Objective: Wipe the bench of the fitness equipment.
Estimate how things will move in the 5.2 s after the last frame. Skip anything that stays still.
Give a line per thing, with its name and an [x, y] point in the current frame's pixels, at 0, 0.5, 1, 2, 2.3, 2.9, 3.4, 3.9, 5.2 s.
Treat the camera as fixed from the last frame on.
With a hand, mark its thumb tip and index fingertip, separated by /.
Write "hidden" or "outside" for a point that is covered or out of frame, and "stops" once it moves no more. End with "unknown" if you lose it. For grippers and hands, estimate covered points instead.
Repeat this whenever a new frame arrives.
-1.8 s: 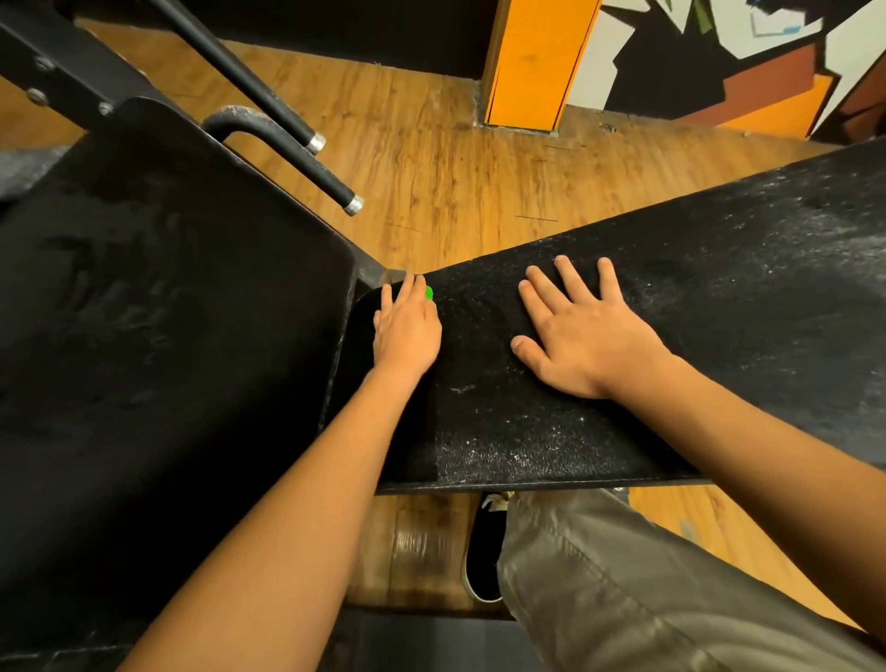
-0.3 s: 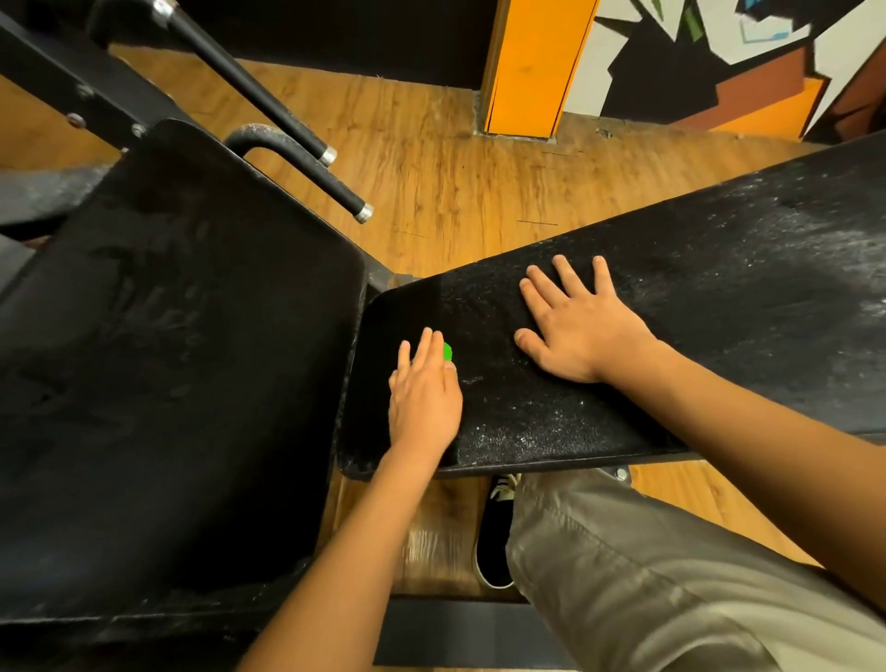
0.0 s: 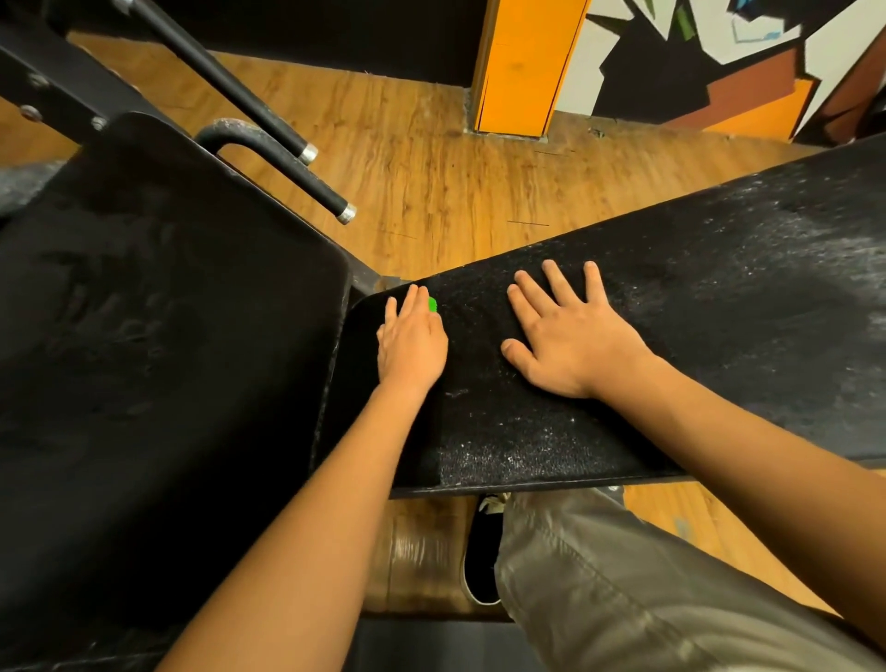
green scrubber: [432, 305] [433, 295] [437, 385] [439, 281] [442, 284] [450, 390] [454, 325] [455, 274] [464, 317]
left hand: [428, 309]/[418, 284] [429, 302]/[420, 277] [434, 396]/[424, 360] [436, 284]/[426, 263] [441, 291]/[429, 266] [445, 401]/[431, 358] [450, 330]/[436, 298] [454, 283]/[438, 255] [461, 322]/[445, 291]

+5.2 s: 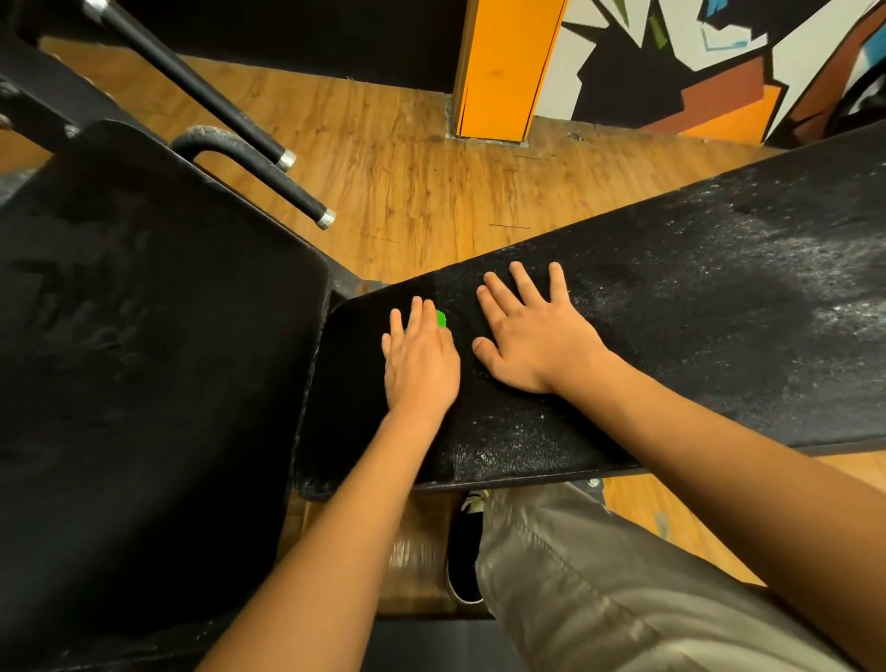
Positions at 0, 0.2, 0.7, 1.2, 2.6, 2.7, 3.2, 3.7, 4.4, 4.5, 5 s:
green scrubber: [440, 319] [440, 281] [442, 317] [446, 389] [459, 398] [460, 399] [457, 312] [459, 279] [478, 383] stops
left hand: [437, 323]/[422, 294] [439, 285]/[423, 260] [440, 330]/[423, 298] [440, 397]/[425, 356] [454, 410]/[437, 364] [454, 411]/[437, 365] [453, 316]/[439, 286] [458, 290]/[443, 261] [472, 394]/[457, 348] stops
right hand: [473, 336]/[482, 280] [474, 336]/[481, 280] [474, 335]/[482, 281] [473, 334]/[482, 281] [479, 328]/[482, 281] [479, 328]/[482, 281] [479, 327]/[480, 279] [478, 327]/[480, 279] [480, 327]/[483, 281] [480, 327]/[483, 282] [640, 303]/[640, 248]

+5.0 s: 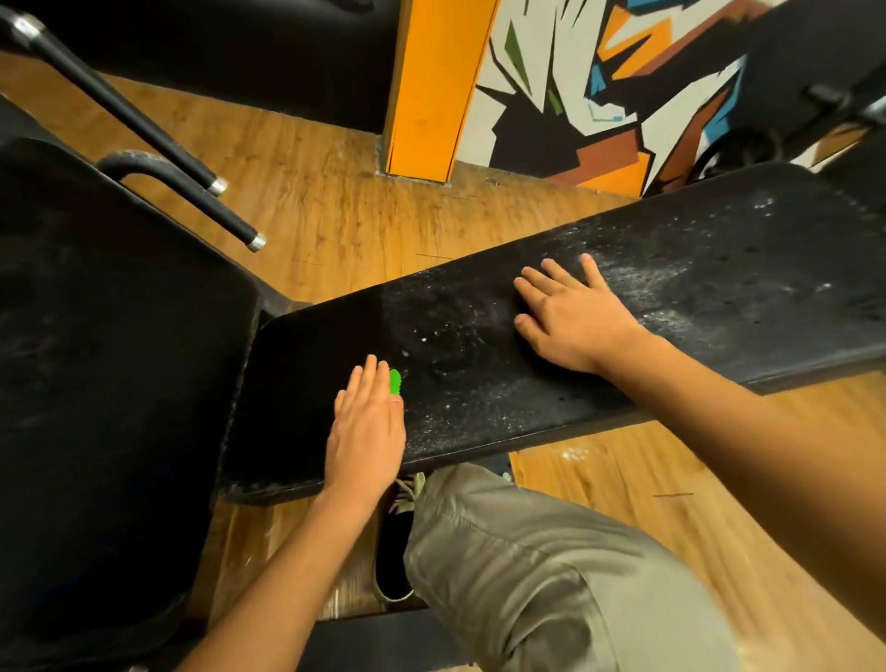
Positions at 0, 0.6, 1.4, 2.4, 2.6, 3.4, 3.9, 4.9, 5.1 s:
green scrubber: [395, 381] [390, 340] [383, 312] [387, 388] [388, 377] [393, 311] [394, 296] [398, 362] [399, 393]
left hand: [391, 389]/[378, 355] [386, 343]/[375, 318] [381, 320]/[366, 295] [385, 399]/[375, 361] [384, 381]/[374, 347] [388, 317]/[383, 294] [391, 303]/[384, 282] [392, 371]/[382, 340] [394, 402]/[383, 366]
right hand: [520, 313]/[522, 272] [547, 322]/[548, 277] [542, 319]/[544, 274] [537, 318]/[541, 273] stops

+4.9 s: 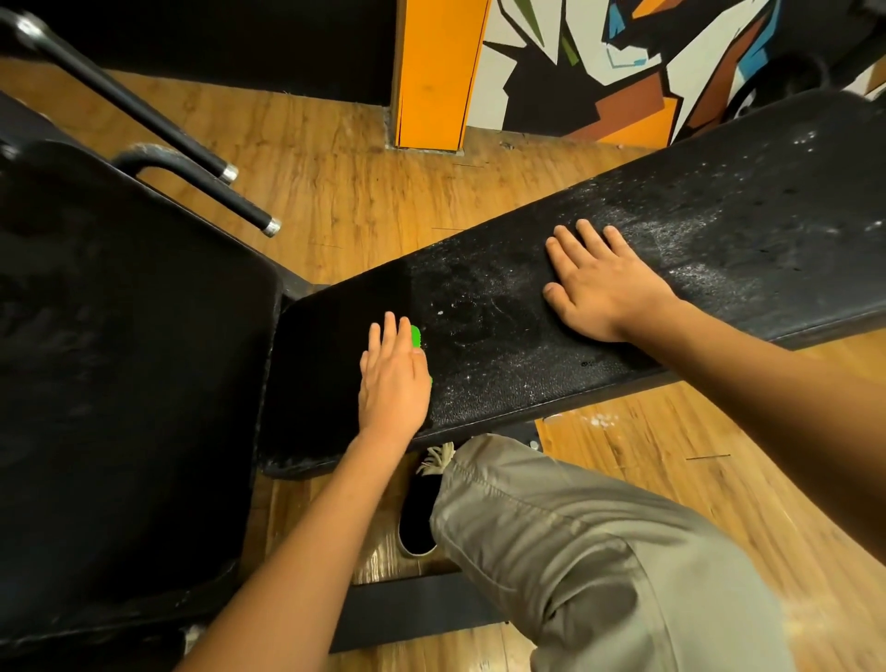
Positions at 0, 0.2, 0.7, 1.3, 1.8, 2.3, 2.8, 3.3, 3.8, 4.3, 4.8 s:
green scrubber: [415, 337] [418, 367] [415, 297] [417, 289] [414, 273] [420, 378] [417, 291] [419, 297] [419, 265] [429, 353] [427, 329]
left hand: [410, 346]/[398, 316] [414, 377]/[401, 341] [410, 299]/[402, 276] [413, 295]/[403, 271] [412, 280]/[402, 257] [416, 388]/[407, 350] [413, 292]/[403, 271] [414, 304]/[400, 279] [418, 273]/[404, 252] [425, 361]/[411, 329] [423, 331]/[409, 303]

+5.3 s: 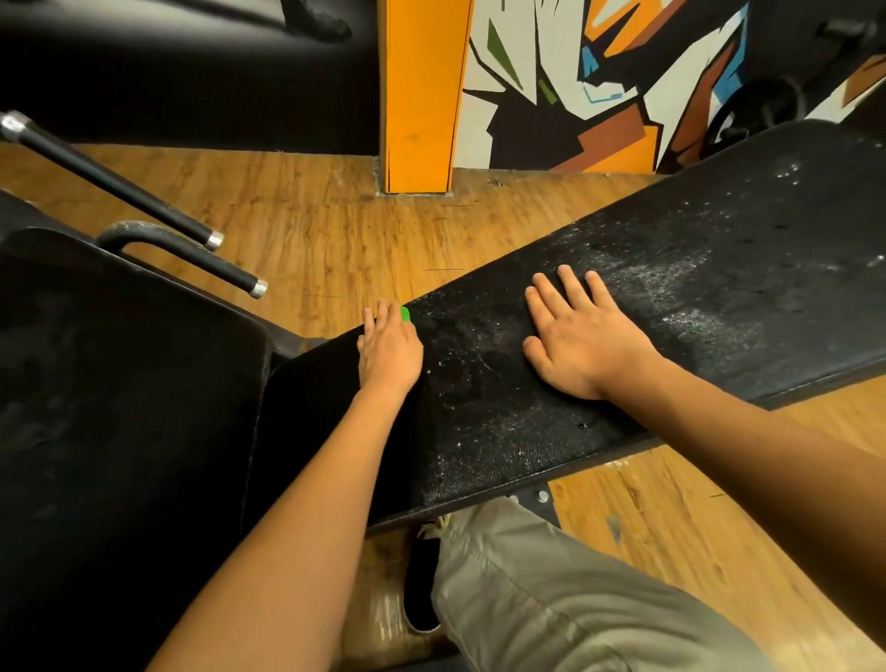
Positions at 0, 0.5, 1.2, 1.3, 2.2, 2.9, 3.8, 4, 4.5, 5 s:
green scrubber: [404, 314] [411, 301] [427, 396] [429, 408] [425, 322] [422, 301] [444, 419] [442, 392] [432, 324] [433, 323]
left hand: [401, 323]/[388, 302] [408, 305]/[398, 288] [425, 407]/[407, 373] [428, 419]/[408, 382] [424, 332]/[406, 310] [419, 305]/[407, 288] [440, 428]/[422, 391] [440, 396]/[421, 364] [429, 334]/[412, 312] [429, 326]/[413, 306]

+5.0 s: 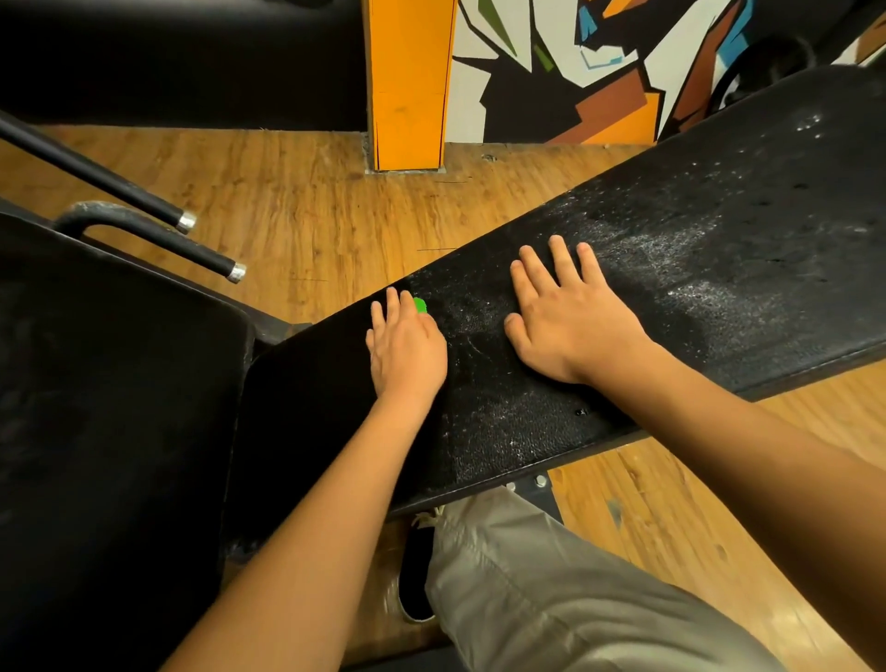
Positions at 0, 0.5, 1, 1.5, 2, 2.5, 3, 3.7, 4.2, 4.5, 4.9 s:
green scrubber: [419, 305] [429, 319] [450, 394] [441, 356] [436, 336] [426, 265] [447, 336] [468, 407] [471, 400] [461, 356] [442, 282]
left hand: [415, 308]/[398, 287] [427, 329]/[407, 303] [450, 406]/[422, 368] [436, 359]/[413, 329] [435, 343]/[413, 312] [425, 271]/[405, 253] [450, 349]/[421, 318] [472, 418]/[440, 370] [476, 413]/[451, 364] [460, 361]/[436, 327] [444, 290]/[418, 268]

